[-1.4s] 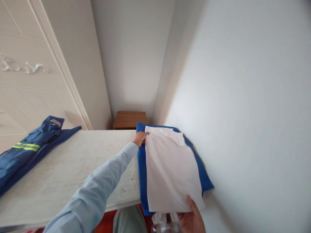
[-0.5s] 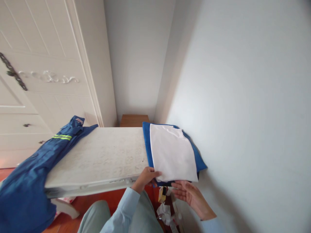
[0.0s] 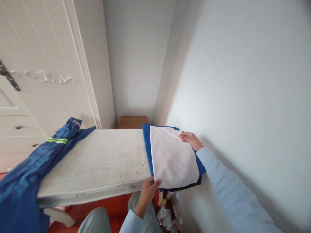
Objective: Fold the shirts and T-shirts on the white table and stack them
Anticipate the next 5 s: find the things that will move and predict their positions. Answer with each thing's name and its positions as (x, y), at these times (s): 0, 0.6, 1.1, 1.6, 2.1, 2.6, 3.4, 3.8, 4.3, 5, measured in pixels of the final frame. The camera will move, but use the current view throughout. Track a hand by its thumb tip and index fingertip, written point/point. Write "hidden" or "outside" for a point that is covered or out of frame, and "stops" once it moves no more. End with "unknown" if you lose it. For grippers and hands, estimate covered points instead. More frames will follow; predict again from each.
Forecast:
folded white T-shirt: (173, 157) (170, 155) (170, 158) (173, 158) (168, 151) (171, 152) (173, 154) (174, 155) (172, 150) (170, 153)
left hand: (163, 178)/(160, 184) (161, 179)/(164, 189) unknown
right hand: (179, 137)/(178, 136) (169, 128)/(169, 128) (170, 126)/(171, 126) (175, 128)/(176, 126) (176, 165)/(174, 171) (180, 171)/(170, 176) (212, 166)/(215, 161) (177, 130)/(177, 128) (176, 126)/(175, 125) (161, 129)/(161, 126)

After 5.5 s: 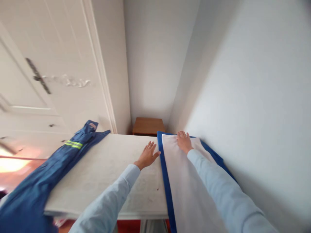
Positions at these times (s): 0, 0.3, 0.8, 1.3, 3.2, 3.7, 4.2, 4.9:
blue work shirt with reflective stripe: (57, 163) (35, 187) (35, 217) outside hidden outside (122, 199) (125, 191)
left hand: (158, 152)/(156, 145) (86, 165)/(82, 154) (61, 179)/(61, 183) outside unknown
right hand: (177, 138)/(177, 133) (154, 181)/(150, 178) outside outside unknown

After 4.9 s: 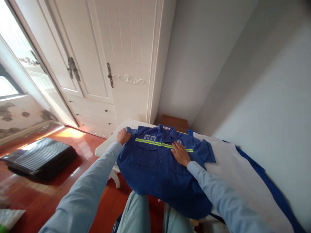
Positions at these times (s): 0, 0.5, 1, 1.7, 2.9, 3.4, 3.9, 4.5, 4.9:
blue work shirt with reflective stripe: (163, 167) (162, 165) (161, 167) (161, 167) (159, 162) (160, 162) (152, 158) stops
right hand: (172, 149)/(172, 144) (172, 149)/(172, 144) (172, 149)/(172, 143) (172, 151)/(172, 144) (210, 148)/(213, 148) (210, 151)/(211, 151) (200, 152)/(204, 152) (200, 161)/(201, 156) (204, 154)/(204, 156)

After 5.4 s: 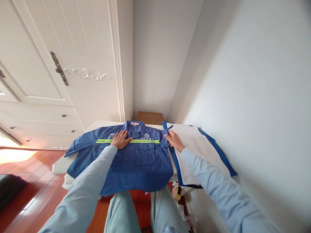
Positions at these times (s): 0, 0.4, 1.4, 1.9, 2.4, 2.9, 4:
blue work shirt with reflective stripe: (130, 159) (130, 158) (132, 158) (130, 163) (133, 165) (135, 161) (135, 161)
left hand: (131, 138)/(128, 131) (131, 138)/(128, 131) (127, 133)/(127, 131) (79, 147)/(74, 151) (102, 140)/(102, 138) (112, 148)/(110, 140) (112, 145)/(110, 138)
right hand: (162, 137)/(163, 136) (150, 147)/(148, 139) (149, 146)/(151, 139) (150, 147)/(151, 140) (151, 146)/(151, 140) (151, 147)/(151, 140) (144, 136)/(145, 130)

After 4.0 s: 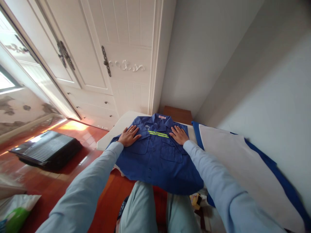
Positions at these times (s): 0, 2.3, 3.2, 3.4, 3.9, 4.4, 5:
blue work shirt with reflective stripe: (156, 154) (156, 161) (156, 212) (159, 166) (161, 140) (158, 142) (158, 142)
left hand: (140, 135)/(139, 128) (123, 193)/(123, 187) (54, 177)/(55, 165) (88, 132)/(90, 124) (143, 124)/(140, 121) (144, 139)/(143, 131) (143, 131)/(141, 124)

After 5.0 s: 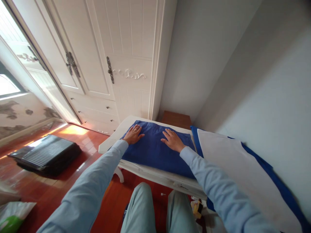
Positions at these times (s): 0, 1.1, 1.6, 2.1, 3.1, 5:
blue work shirt with reflective stripe: (158, 148) (158, 148) (158, 148) (149, 162) (128, 187) (265, 192)
left hand: (143, 135)/(141, 128) (166, 149)/(165, 142) (143, 146)/(144, 142) (149, 177)/(151, 176) (96, 217)/(96, 213) (255, 222)/(257, 211)
right hand: (162, 140)/(164, 132) (167, 157)/(168, 147) (168, 160)/(170, 149) (144, 185)/(146, 165) (170, 162)/(160, 172) (274, 130)/(270, 127)

